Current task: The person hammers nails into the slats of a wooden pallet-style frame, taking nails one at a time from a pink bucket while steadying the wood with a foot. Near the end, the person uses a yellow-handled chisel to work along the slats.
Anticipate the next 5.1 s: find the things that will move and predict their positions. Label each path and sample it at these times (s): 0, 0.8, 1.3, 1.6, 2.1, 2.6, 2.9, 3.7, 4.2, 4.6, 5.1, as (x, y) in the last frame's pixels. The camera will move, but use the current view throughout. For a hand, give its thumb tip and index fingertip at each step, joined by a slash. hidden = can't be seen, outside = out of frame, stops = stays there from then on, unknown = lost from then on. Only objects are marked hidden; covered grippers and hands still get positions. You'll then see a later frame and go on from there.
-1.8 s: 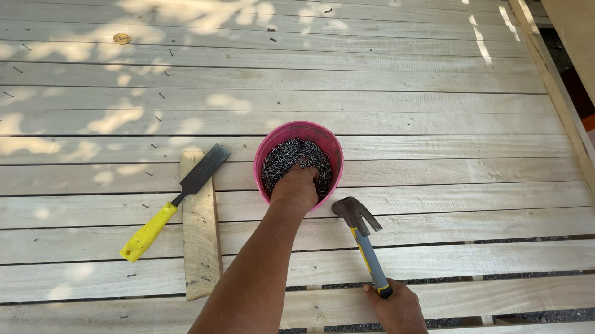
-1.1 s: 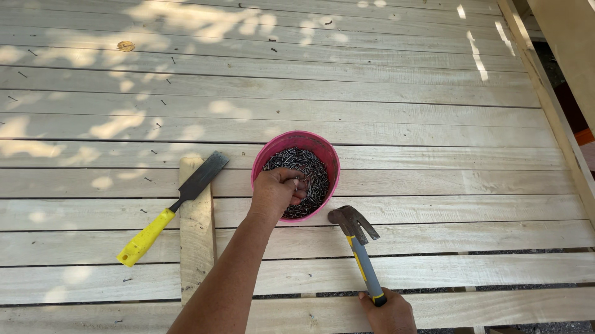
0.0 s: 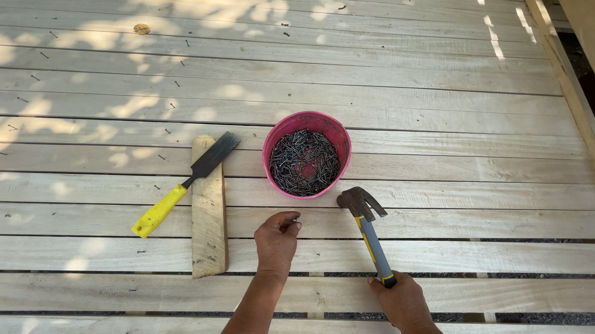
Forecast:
claw hammer with gray and yellow handle: (367, 229) (363, 256) (363, 256) (354, 254) (367, 246) (361, 260) (364, 248) (373, 195) (371, 204) (371, 202) (368, 199)
pink bucket of nails: (307, 155) (307, 155) (307, 155) (307, 155) (307, 155) (307, 155) (308, 152) (343, 106) stops
small steel nail: (295, 221) (317, 220) (318, 221) (317, 221) hidden hidden hidden (318, 223) stops
small steel nail: hidden hidden hidden hidden hidden hidden hidden hidden (351, 125) (343, 117) (337, 116)
left hand: (298, 223)/(299, 215) (315, 220)/(316, 218) (318, 223)/(317, 222) (313, 224)/(315, 219) (301, 224)/(304, 221) (287, 208)/(286, 207) (295, 180)/(264, 159) (336, 128)/(339, 109) (348, 127)/(350, 128) (344, 120)/(347, 118) (337, 117)/(343, 118)
right hand: (370, 277)/(379, 291) (369, 310)/(380, 318) (364, 306)/(376, 311) (363, 305)/(375, 306) (366, 297)/(378, 303) (363, 308)/(376, 305) (366, 296)/(377, 300) (371, 230)/(379, 239) (371, 237)/(377, 243) stops

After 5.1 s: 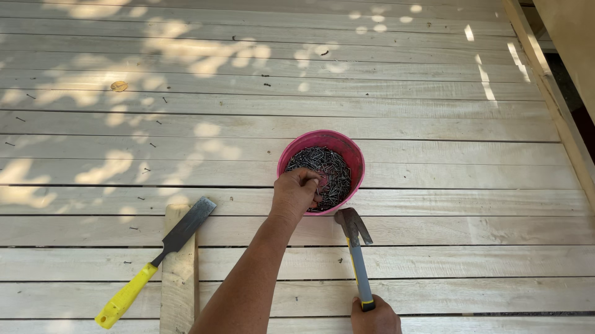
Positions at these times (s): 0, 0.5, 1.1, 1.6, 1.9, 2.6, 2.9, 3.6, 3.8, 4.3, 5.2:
claw hammer with gray and yellow handle: (356, 252) (358, 248) (359, 267) (353, 291) (353, 290) (351, 289) (348, 295) (349, 280) (354, 271) (346, 268) (373, 245)
small steel nail: (315, 180) (278, 198) (285, 251) (295, 258) (295, 261) stops
left hand: (315, 181)/(322, 182) (280, 200)/(281, 193) (288, 254)/(290, 253) (296, 260)/(297, 258) (296, 259)/(296, 259) (299, 262)/(299, 261) (299, 261)/(299, 262) (288, 264)/(290, 258) (299, 270)/(301, 260) (283, 263)/(283, 248) (318, 200)/(329, 191)
right hand: (355, 300)/(364, 300) (355, 297)/(366, 298) (363, 321)/(379, 318) outside/(376, 333) outside outside outside outside outside outside (365, 294)/(373, 306)

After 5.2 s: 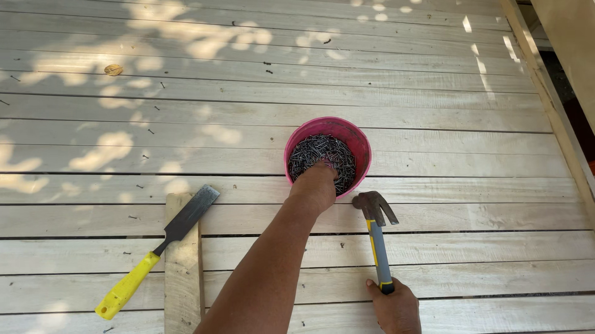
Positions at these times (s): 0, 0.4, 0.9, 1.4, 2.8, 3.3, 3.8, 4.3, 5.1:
claw hammer with gray and yellow handle: (376, 233) (376, 236) (377, 235) (376, 236) (350, 235) (349, 239) (339, 247) (333, 246) (340, 243)
small steel nail: hidden hidden (329, 172) (316, 169) (298, 214) (302, 217) (304, 216) hidden hidden
left hand: (322, 188)/(334, 180) (327, 185)/(330, 181) (325, 173)/(331, 171) (315, 174)/(322, 166) (301, 213)/(302, 213) (303, 218)/(304, 217) (302, 219)/(303, 218) (285, 222)/(287, 222) (286, 224)/(287, 226)
right hand: (368, 280)/(376, 292) (369, 284)/(381, 288) (371, 285)/(381, 291) (371, 284)/(382, 290) (354, 283)/(366, 286) (352, 288)/(364, 294) (350, 296)/(363, 305) (346, 291)/(358, 294) (343, 294)/(355, 306)

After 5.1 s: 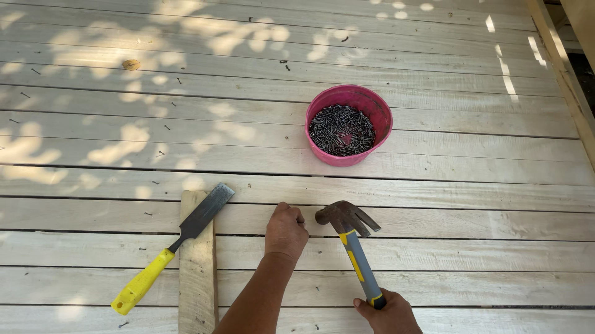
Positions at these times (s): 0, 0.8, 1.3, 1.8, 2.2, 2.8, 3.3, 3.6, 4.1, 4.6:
claw hammer with gray and yellow handle: (352, 246) (375, 210) (373, 213) (374, 212) (373, 212) (367, 208) (378, 204) (371, 223) (370, 228) (370, 228)
small steel nail: hidden hidden hidden (351, 134) (348, 142) (300, 177) (314, 189) (313, 190) (319, 192) (319, 191)
left hand: (300, 225)/(301, 227) (341, 142)/(347, 139) (344, 148)/(346, 149) (352, 136)/(355, 134) (349, 144)/(354, 138) (300, 174)/(301, 172) (316, 189)/(313, 191) (314, 189)/(314, 191) (319, 194)/(318, 195) (320, 192)/(319, 193)
right hand: (355, 297)/(367, 310) (378, 247)/(383, 257) (379, 249)/(384, 258) (379, 250)/(384, 261) (379, 250)/(385, 259) (374, 249)/(382, 252) (378, 251)/(385, 263) (372, 270)/(383, 270) stops

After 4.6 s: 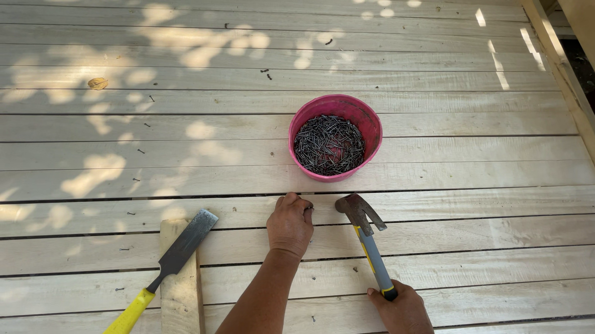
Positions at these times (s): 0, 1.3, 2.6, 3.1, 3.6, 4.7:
claw hammer with gray and yellow handle: (367, 240) (346, 240) (339, 229) (377, 203) (371, 187) (372, 188)
left hand: (311, 210)/(310, 210) (308, 208)/(307, 212) (293, 209)/(297, 205) (324, 160)/(332, 151) (322, 152)/(319, 142) (320, 137)/(325, 122)
right hand: (370, 291)/(383, 289) (355, 289)/(367, 296) (347, 281)/(360, 292) (374, 254)/(383, 272) (370, 232)/(378, 243) (372, 234)/(380, 251)

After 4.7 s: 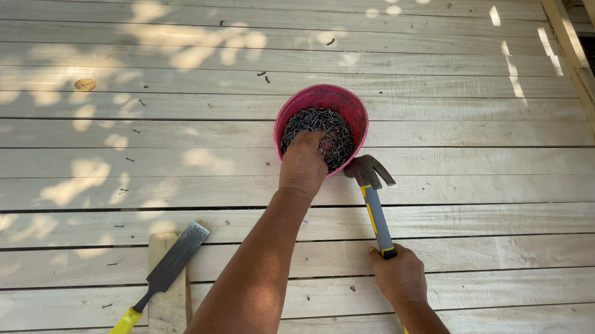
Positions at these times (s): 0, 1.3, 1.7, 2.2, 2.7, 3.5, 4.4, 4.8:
claw hammer with gray and yellow handle: (372, 200) (375, 199) (372, 200) (368, 203) (356, 225) (346, 214) (333, 212) (344, 216)
pink bucket of nails: (321, 130) (323, 129) (333, 111) stops
small steel nail: hidden (301, 173) (296, 186) (306, 185) stops
left hand: (318, 148)/(324, 132) (302, 175)/(300, 175) (299, 188)/(299, 189) (305, 186)/(305, 186) (307, 188)/(307, 187) (294, 194)/(293, 194) stops
right hand: (370, 249)/(379, 267) (371, 248)/(380, 264) (370, 249)/(379, 263) (368, 251)/(376, 261) (357, 277)/(366, 286) (348, 265)/(358, 277) (338, 268)/(352, 287) (348, 263)/(358, 279)

